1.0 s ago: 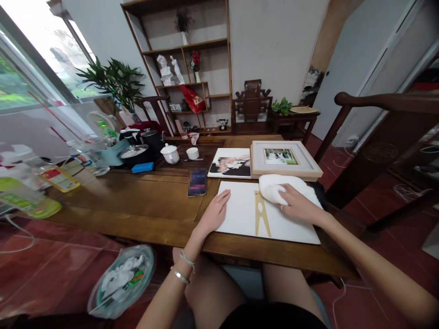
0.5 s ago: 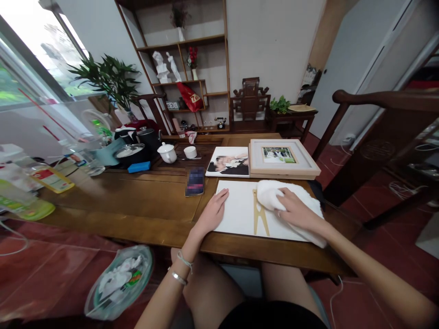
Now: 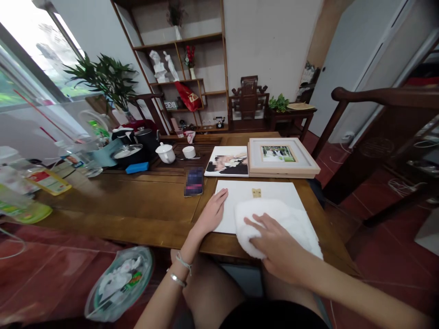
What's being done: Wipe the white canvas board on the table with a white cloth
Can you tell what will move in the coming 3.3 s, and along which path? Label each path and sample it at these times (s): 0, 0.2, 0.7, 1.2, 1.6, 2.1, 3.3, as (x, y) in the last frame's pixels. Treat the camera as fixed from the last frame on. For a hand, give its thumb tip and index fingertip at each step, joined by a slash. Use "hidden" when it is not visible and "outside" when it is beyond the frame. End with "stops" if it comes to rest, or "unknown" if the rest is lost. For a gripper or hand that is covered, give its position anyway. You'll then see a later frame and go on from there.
white cloth: (273, 228) (260, 198) (256, 222) (250, 208) (254, 204) (239, 187) (283, 203)
right hand: (266, 250)/(252, 243) (254, 209)/(244, 203) (242, 246)/(231, 237) (239, 230)/(229, 221) (246, 196)/(241, 197) (235, 185)/(228, 185) (271, 210)/(269, 206)

